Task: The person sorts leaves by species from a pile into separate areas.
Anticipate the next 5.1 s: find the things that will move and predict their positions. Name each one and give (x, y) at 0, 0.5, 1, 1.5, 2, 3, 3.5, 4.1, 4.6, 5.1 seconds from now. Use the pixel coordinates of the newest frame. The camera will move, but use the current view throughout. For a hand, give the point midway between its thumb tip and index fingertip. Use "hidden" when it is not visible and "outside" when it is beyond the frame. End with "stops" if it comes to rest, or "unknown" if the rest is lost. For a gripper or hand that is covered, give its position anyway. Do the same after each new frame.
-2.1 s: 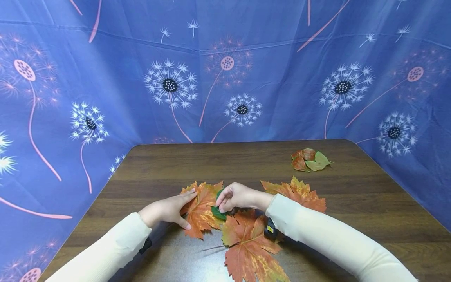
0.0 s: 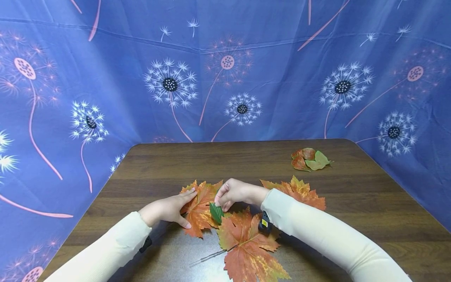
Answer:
small dark green leaf: (216, 212) (219, 197) (229, 183) (243, 169) (258, 154) (270, 157) (274, 158) stops
right hand: (220, 207) (223, 191) (232, 176) (250, 161) (268, 148) (279, 150) (283, 150) (281, 142) (259, 151) (234, 167)

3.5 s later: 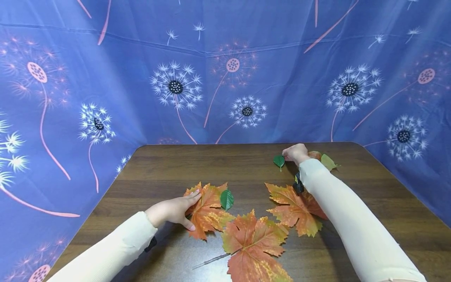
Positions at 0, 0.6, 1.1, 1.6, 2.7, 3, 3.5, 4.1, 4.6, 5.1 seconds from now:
right hand: (288, 153) (286, 145) (264, 153) (239, 169) (231, 196) (234, 198) (237, 193) (236, 200) (240, 199) (240, 192)

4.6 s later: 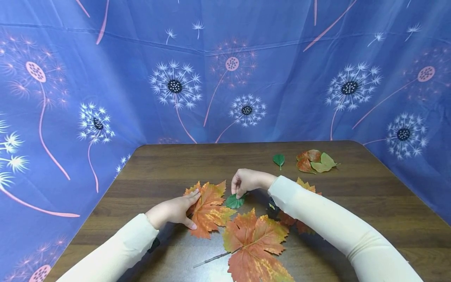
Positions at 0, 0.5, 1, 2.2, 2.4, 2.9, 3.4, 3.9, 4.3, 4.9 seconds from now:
small dark green leaf: (235, 201) (234, 194) (237, 180) (269, 156) (270, 157) stops
right hand: (240, 198) (240, 191) (243, 178) (277, 155) (279, 155) (280, 156) (283, 154) (288, 155) (299, 157) (310, 173)

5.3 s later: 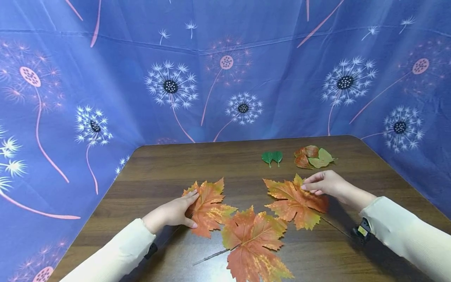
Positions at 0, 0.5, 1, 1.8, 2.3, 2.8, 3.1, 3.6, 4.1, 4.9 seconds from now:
large orange maple leaf: (296, 201) (295, 201) (297, 201) (299, 197) (295, 188) (285, 177) (278, 169) (261, 163) (250, 157) (242, 151)
right hand: (308, 187) (315, 210) (318, 217) (320, 215) (314, 205) (303, 193) (296, 186) (278, 176) (267, 170) (256, 162)

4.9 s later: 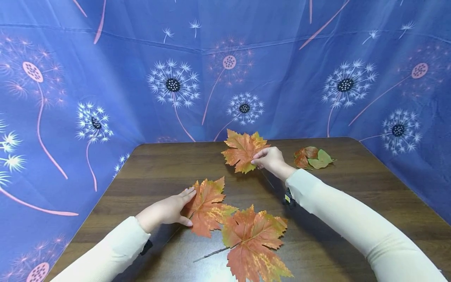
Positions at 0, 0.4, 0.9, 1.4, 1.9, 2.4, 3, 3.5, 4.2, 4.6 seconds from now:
large orange maple leaf: (244, 150) (241, 150) (238, 152) (231, 154) (226, 157) (226, 157) (226, 156) (230, 154) stops
left hand: (197, 211) (186, 212) (179, 228) (179, 232) (178, 231) (177, 231) (180, 230) (182, 229) (185, 229) (186, 229)
right hand: (257, 162) (254, 161) (249, 161) (242, 163) (239, 164) (241, 163) (240, 164) (243, 178) (270, 215) (275, 223)

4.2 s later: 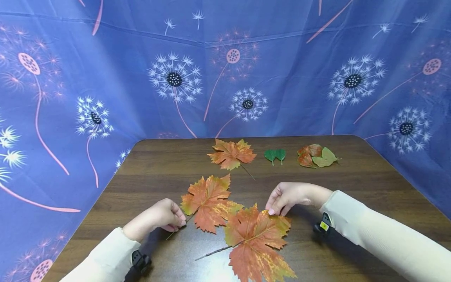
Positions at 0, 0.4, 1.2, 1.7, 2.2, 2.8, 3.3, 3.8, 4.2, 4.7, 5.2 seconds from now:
large orange maple leaf: (256, 240) (258, 241) (259, 233) (258, 227) (255, 214) (248, 193) (236, 180) (221, 173) (208, 169) (205, 169) (205, 169)
large orange maple leaf: (209, 202) (209, 201) (207, 199) (208, 198) (201, 186) (191, 174) (187, 163) (181, 153) (180, 154) stops
left hand: (187, 228) (188, 227) (188, 227) (188, 227) (184, 218) (177, 207) (176, 191) (178, 180) (174, 179) stops
right hand: (273, 215) (279, 223) (276, 215) (275, 210) (273, 198) (268, 181) (260, 171) (247, 167) (236, 165) (231, 167) (226, 170)

